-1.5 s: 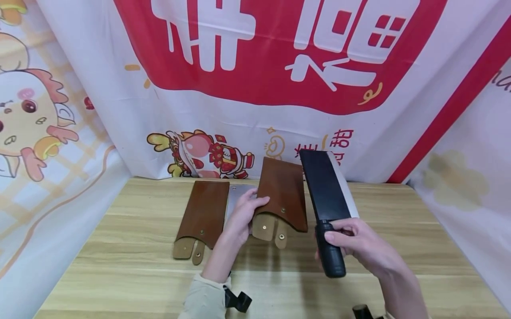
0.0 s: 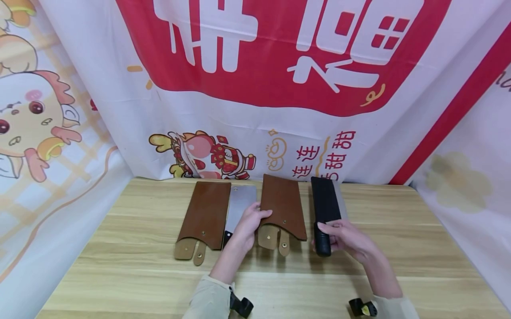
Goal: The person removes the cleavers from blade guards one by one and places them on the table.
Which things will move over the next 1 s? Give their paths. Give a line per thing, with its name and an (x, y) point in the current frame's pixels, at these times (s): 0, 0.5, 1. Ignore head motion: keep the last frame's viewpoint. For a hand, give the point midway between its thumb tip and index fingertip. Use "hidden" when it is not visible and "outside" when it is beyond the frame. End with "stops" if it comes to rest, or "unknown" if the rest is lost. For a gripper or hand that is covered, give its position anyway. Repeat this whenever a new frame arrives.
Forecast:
black cleaver with black handle: (327, 212) (322, 215) (318, 218)

